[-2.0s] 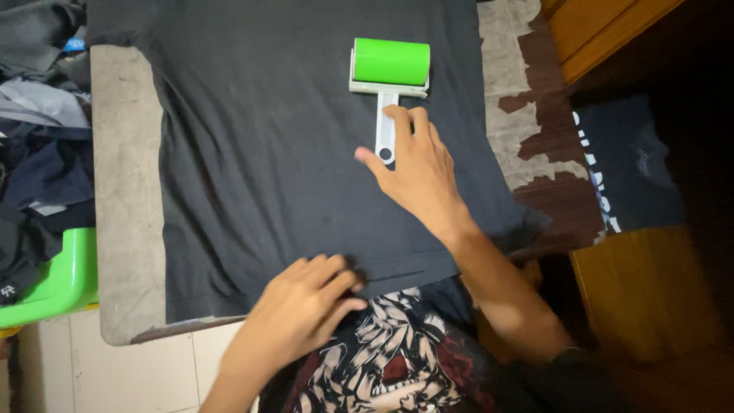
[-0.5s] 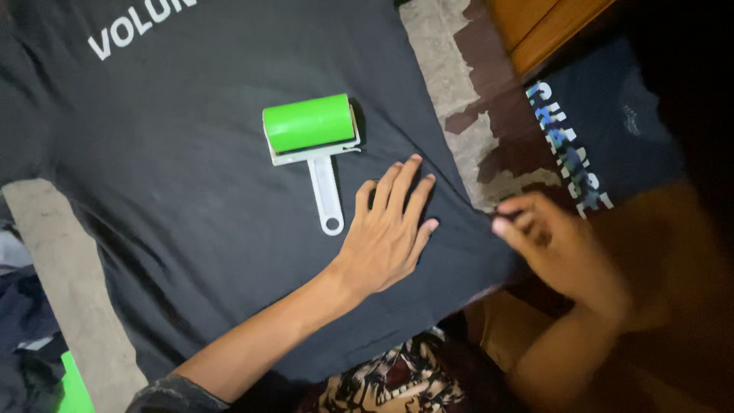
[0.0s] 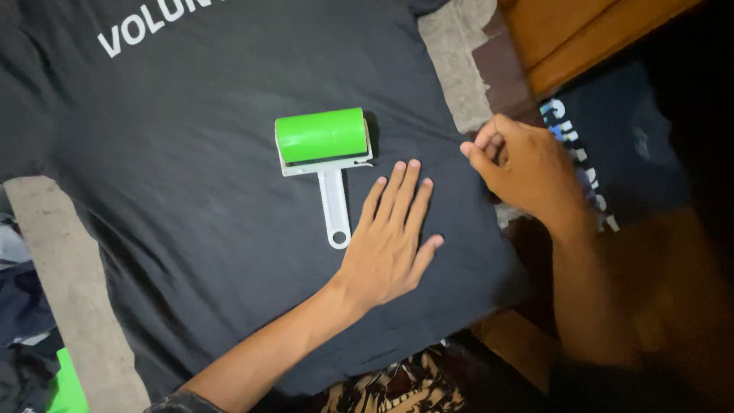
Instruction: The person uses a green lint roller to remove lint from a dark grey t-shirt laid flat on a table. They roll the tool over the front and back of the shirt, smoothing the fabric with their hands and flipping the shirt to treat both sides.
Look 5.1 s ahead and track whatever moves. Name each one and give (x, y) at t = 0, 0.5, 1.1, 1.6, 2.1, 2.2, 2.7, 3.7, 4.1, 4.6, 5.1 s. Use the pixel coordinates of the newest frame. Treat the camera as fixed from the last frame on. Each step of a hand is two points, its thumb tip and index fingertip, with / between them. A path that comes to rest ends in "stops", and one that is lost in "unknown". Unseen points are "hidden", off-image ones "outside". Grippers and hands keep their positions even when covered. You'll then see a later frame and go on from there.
green lint roller with white handle: (326, 151) (326, 151) (326, 151) (326, 151) (326, 151) (326, 151) (326, 151) (360, 123) (405, 118) (365, 20) (380, 48)
dark grey VOLUNTEER t-shirt: (264, 161) (256, 161) (257, 154) (254, 144) (263, 123) (269, 128) (268, 124) (219, 124) stops
left hand: (440, 241)/(428, 182) (459, 306)/(487, 258) (463, 306)/(492, 264) (303, 2)/outside outside outside outside (341, 33)/(350, 7) (338, 42)/(347, 6) (315, 37)/outside (310, 34)/outside
right hand: (462, 149)/(481, 150) (418, 81)/(439, 81) outside outside outside outside outside (391, 179)/(392, 143) (414, 153)/(423, 141) (372, 55)/(380, 41) (395, 72)/(409, 58)

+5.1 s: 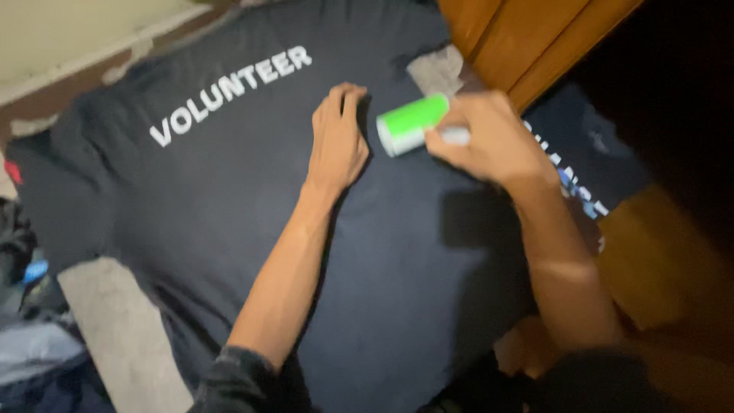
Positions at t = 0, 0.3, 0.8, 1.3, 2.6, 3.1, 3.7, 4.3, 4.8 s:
green lint roller with white handle: (415, 125) (409, 107) (422, 147) (466, 187) (505, 242) (482, 210) (514, 242) (453, 219) (441, 197)
left hand: (351, 125)/(364, 91) (359, 132)/(369, 92) (379, 147)/(369, 115) (388, 165)/(377, 129) (400, 175)/(379, 136) (408, 192)/(389, 149) (407, 191)/(392, 152) (387, 177)/(386, 150) (357, 175)/(372, 154)
right hand: (433, 139)/(439, 128) (421, 127)/(427, 116) (447, 179)/(451, 163) (497, 221)/(498, 210) (534, 268)/(524, 254) (511, 241)/(502, 226) (541, 268)/(533, 253) (480, 261)/(475, 242) (461, 238)/(461, 222)

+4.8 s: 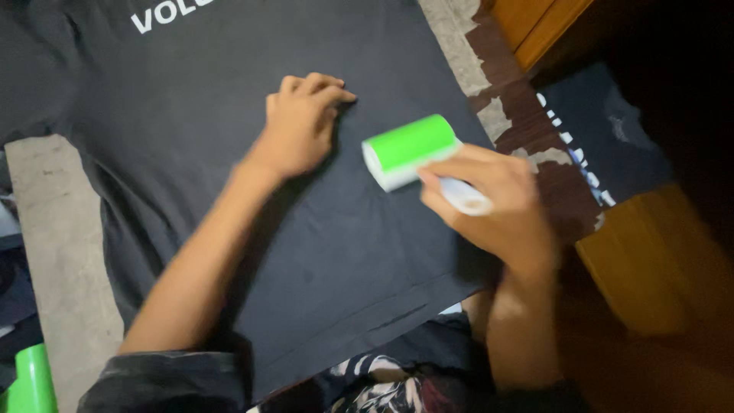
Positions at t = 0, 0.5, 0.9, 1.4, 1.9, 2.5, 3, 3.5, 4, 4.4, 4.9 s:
green lint roller with white handle: (414, 154) (414, 148) (422, 170) (379, 124) (335, 53) (332, 19) outside outside outside outside outside
left hand: (329, 121)/(348, 101) (310, 107)/(293, 67) (311, 103)/(269, 59) (302, 83)/(269, 39) (279, 27)/outside outside outside outside outside outside outside
right hand: (423, 189)/(425, 172) (423, 176)/(427, 162) (442, 184)/(440, 167) (402, 137)/(404, 127) (352, 55)/(358, 44) outside outside outside outside outside outside

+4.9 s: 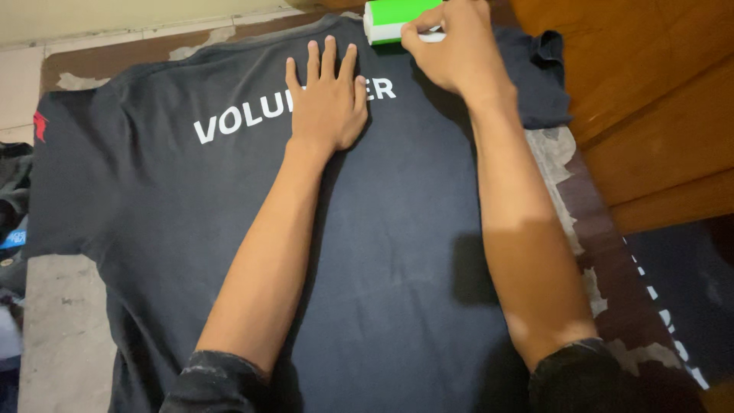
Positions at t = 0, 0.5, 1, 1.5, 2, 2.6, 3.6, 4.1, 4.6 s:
green lint roller with white handle: (400, 21) (412, 42) (406, 69) (404, 77) (400, 64) (405, 79) (394, 58) (393, 38) (410, 84)
left hand: (359, 81)/(349, 46) (352, 76)/(330, 42) (342, 87)/(331, 44) (341, 90)/(332, 45) (341, 87)/(335, 43) (342, 86)/(332, 45) (345, 82)/(335, 46) (341, 75)/(321, 43) (340, 73)/(322, 41)
right hand: (405, 33)/(416, 23) (422, 49)/(433, 36) (422, 55)/(432, 54) (419, 64)/(427, 52) (419, 61)/(429, 52) (427, 74)/(430, 58) (407, 78)/(414, 59) (399, 66)/(406, 50) (418, 51)/(430, 46)

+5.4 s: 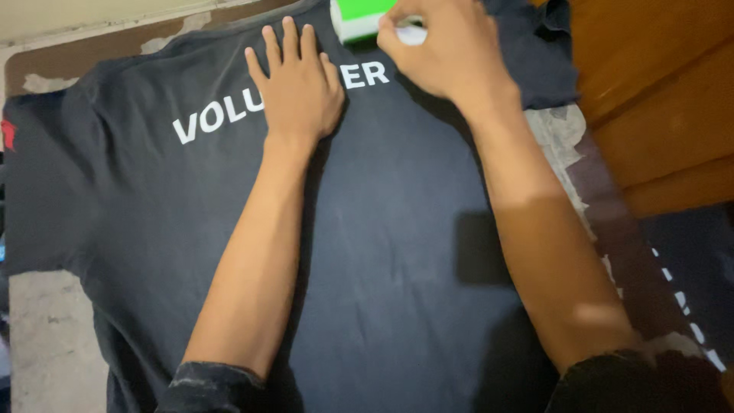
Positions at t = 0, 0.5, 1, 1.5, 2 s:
green lint roller with white handle: (367, 15) (382, 33) (397, 63) (389, 56) (386, 53)
right hand: (386, 34)/(394, 20) (401, 32)/(411, 16) (417, 39)/(426, 24) (404, 29)/(414, 17) (408, 32)/(414, 19)

